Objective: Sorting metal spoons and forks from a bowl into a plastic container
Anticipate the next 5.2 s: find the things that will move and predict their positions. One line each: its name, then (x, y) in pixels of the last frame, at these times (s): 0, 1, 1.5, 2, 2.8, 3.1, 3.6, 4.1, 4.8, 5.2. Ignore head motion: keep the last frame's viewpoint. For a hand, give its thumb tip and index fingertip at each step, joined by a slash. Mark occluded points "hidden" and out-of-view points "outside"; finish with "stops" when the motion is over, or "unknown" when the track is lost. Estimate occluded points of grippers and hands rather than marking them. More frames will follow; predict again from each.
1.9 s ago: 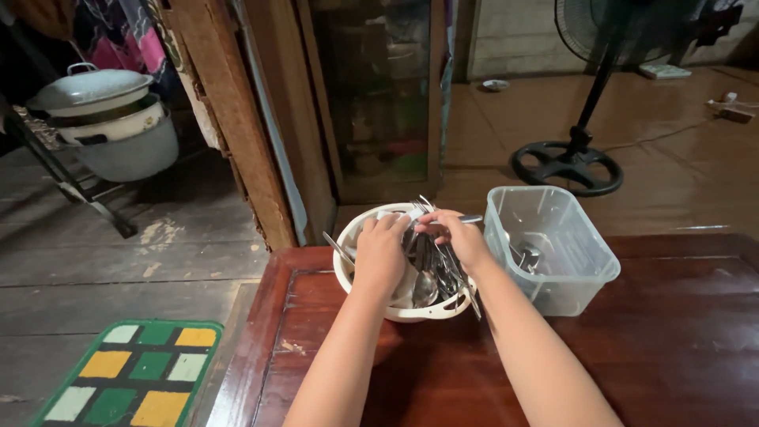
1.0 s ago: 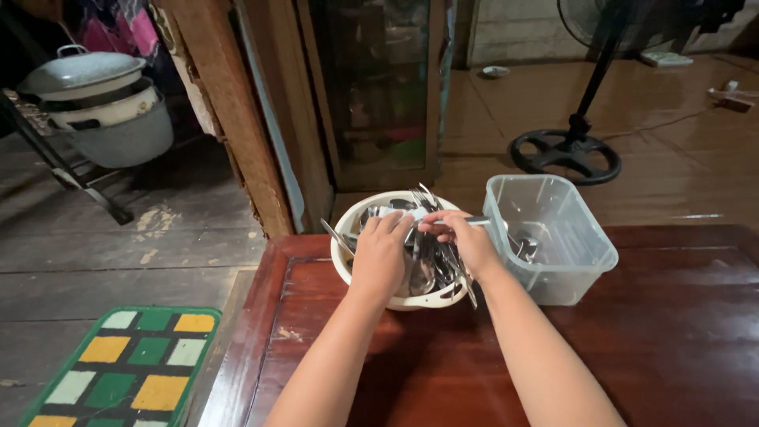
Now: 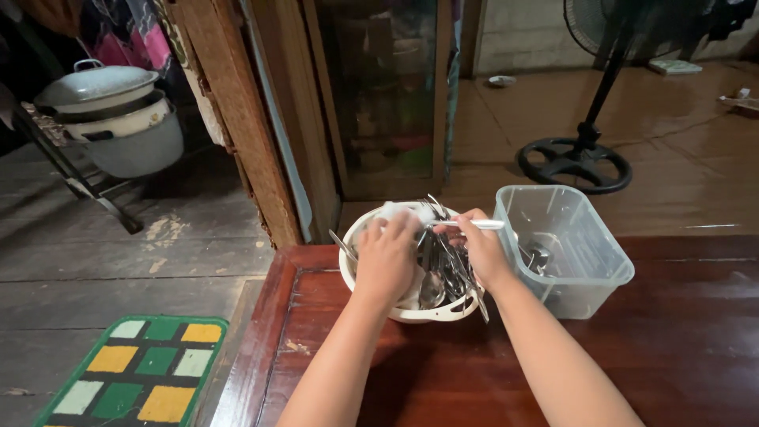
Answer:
metal spoon: (455, 223) (458, 231) (454, 228) (449, 229) (406, 210) (413, 216) (424, 220) (429, 227) (437, 223) (442, 223)
white wiping tissue: (406, 212) (406, 216) (423, 217) (416, 209) (425, 213) (419, 224) hidden hidden (424, 219) (425, 222)
left hand: (407, 251)/(415, 221) (393, 242)/(406, 215) (405, 249)/(431, 221) (395, 243)/(408, 206) (412, 210)/(416, 210) (417, 217)/(425, 196) (390, 229)/(394, 219) (384, 230)/(392, 219) (407, 244)/(427, 220) (405, 255)/(426, 211)
right hand: (461, 217)/(455, 222) (467, 230)/(454, 225) (465, 234)/(452, 227) (462, 234)/(448, 227) (428, 236)/(425, 229) (428, 221)/(431, 191) (449, 229)/(443, 205) (449, 238)/(463, 230) (450, 227)/(462, 222) (458, 227)/(470, 221)

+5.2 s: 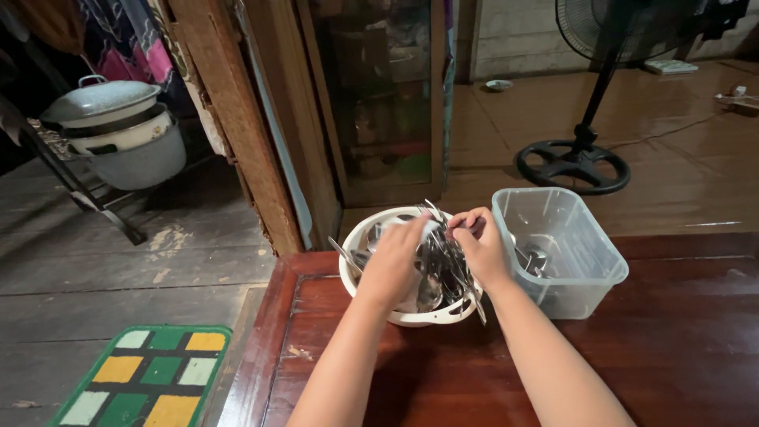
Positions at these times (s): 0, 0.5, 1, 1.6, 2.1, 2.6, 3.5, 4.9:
metal spoon: (440, 227) (439, 225) (434, 227) (422, 229) (414, 225) (414, 225) (395, 198) (429, 236)
white wiping tissue: (423, 225) (405, 209) (400, 211) (366, 223) (356, 222) (383, 211) (404, 235) (424, 262)
left hand: (404, 259)/(423, 215) (404, 250)/(422, 215) (405, 258)/(427, 224) (394, 240)/(404, 221) (378, 239)/(385, 212) (375, 238)/(378, 207) (411, 236)/(407, 227) (430, 265)/(431, 257)
right hand: (456, 230)/(468, 224) (459, 231)/(471, 225) (445, 238)/(464, 230) (439, 236)/(445, 218) (447, 243)/(442, 226) (444, 243)/(443, 229) (426, 248)/(416, 234) (430, 247)/(420, 229)

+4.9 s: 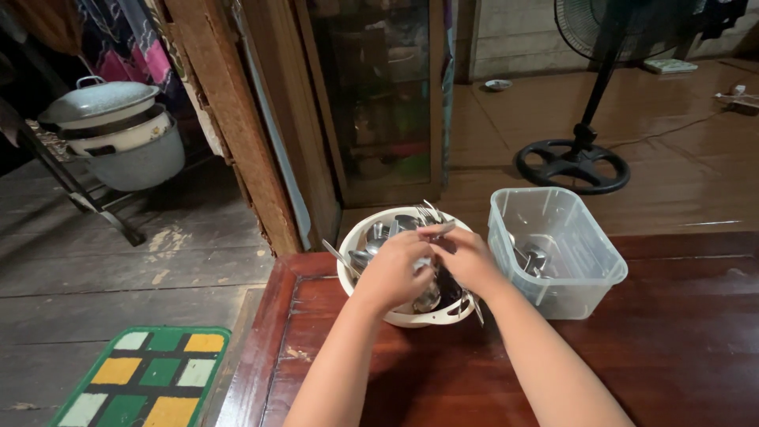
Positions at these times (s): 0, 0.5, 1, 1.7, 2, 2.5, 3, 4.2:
metal spoon: (427, 237) (456, 221) (448, 228) (456, 227) (442, 225) (447, 223) (437, 224) (434, 224)
white wiping tissue: (422, 263) (393, 219) (409, 222) (411, 230) (377, 218) (397, 223) hidden hidden
left hand: (428, 266)/(429, 258) (392, 231)/(384, 202) (411, 255)/(421, 239) (405, 234)/(408, 235) (374, 226)/(373, 203) (396, 247)/(396, 209) (381, 233)/(386, 213) (377, 241)/(384, 204)
right hand: (428, 248)/(418, 230) (456, 216)/(450, 218) (457, 221)/(444, 223) (477, 216)/(462, 225) (465, 219)/(444, 219) (468, 217)/(449, 216) (457, 225)/(445, 222) (455, 225)/(447, 229)

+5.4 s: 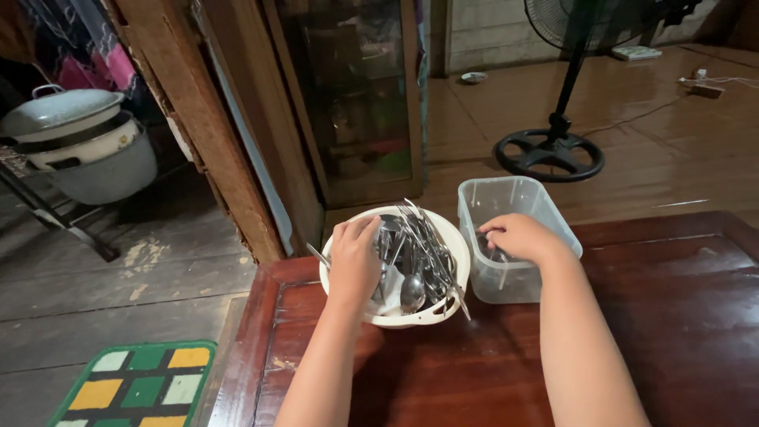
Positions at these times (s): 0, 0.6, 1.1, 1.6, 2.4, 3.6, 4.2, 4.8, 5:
metal spoon: hidden hidden hidden hidden (394, 231) (425, 226) (424, 216) (423, 227) (418, 222)
white wiping tissue: hidden hidden (374, 231) hidden hidden (385, 208) (412, 213) (376, 220) (401, 214)
left hand: (366, 244)/(378, 217) (370, 249)/(383, 224) (367, 244)/(370, 220) (403, 257)/(390, 264) (368, 225)/(368, 227) (371, 242)/(378, 211) (386, 260)/(410, 221) (369, 251)/(376, 216) (388, 258)/(408, 224)
right hand: (492, 234)/(482, 231) (472, 245)/(462, 234) (438, 229)/(433, 217) (422, 239)/(423, 224) (408, 236)/(395, 216) (422, 230)/(419, 225) (429, 225)/(428, 218) stops

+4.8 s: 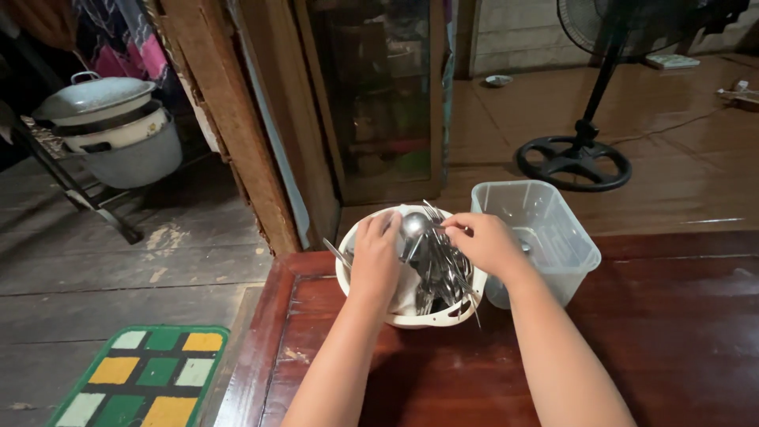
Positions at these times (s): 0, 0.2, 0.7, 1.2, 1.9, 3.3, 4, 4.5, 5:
metal spoon: (444, 227) (439, 222) (439, 234) (431, 203) (455, 219) (462, 216) (461, 212) (441, 229) (438, 230)
white wiping tissue: (397, 217) (423, 212) (400, 198) (405, 221) (428, 225) (418, 220) (417, 224) (391, 238) hidden
left hand: (388, 247)/(398, 213) (407, 256)/(429, 223) (397, 236)/(398, 202) (398, 240)/(407, 222) (415, 252)/(432, 229) (403, 246)/(417, 220) (402, 240)/(412, 223) (393, 223)/(397, 227) (400, 247)/(413, 213)
right hand: (449, 231)/(445, 227) (451, 227)/(448, 223) (454, 233)/(450, 233) (447, 220)/(448, 217) (451, 210)/(441, 219) (458, 208)/(448, 215) (458, 203)/(450, 211) (447, 233)/(446, 223) (444, 235)/(437, 227)

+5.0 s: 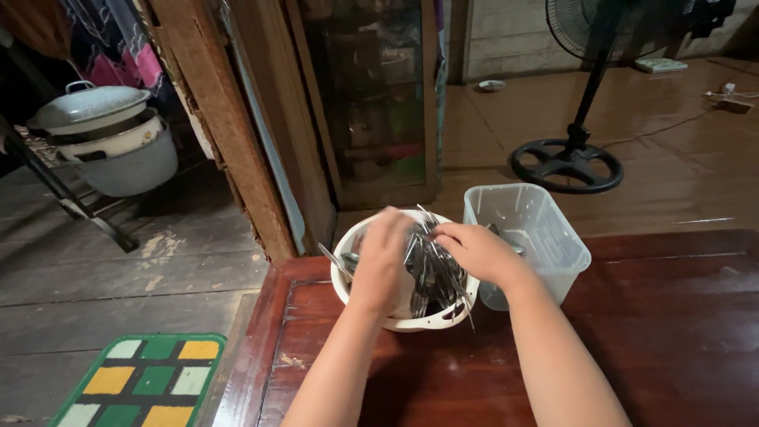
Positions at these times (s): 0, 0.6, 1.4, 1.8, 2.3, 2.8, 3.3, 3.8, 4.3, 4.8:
metal spoon: (433, 235) (440, 228) (434, 230) (434, 239) (419, 199) (424, 223) (404, 232) (411, 232) (405, 227) (412, 229)
white wiping tissue: hidden hidden hidden hidden (407, 253) (445, 284) (439, 229) (437, 226) (434, 223) hidden
left hand: (396, 251)/(408, 218) (387, 241)/(397, 214) (386, 247)/(390, 216) (400, 256)/(411, 226) (393, 234)/(395, 253) (439, 261)/(430, 280) (421, 251)/(431, 229) (415, 261)/(427, 229) (413, 261)/(429, 227) (375, 242)/(381, 224)
right hand: (439, 240)/(432, 232) (452, 233)/(448, 233) (446, 237)/(443, 237) (447, 242)/(444, 244) (459, 205)/(477, 184) (424, 235)/(413, 230) (439, 236)/(437, 222) (447, 233)/(444, 221) (446, 229)/(440, 216) (446, 234)/(441, 225)

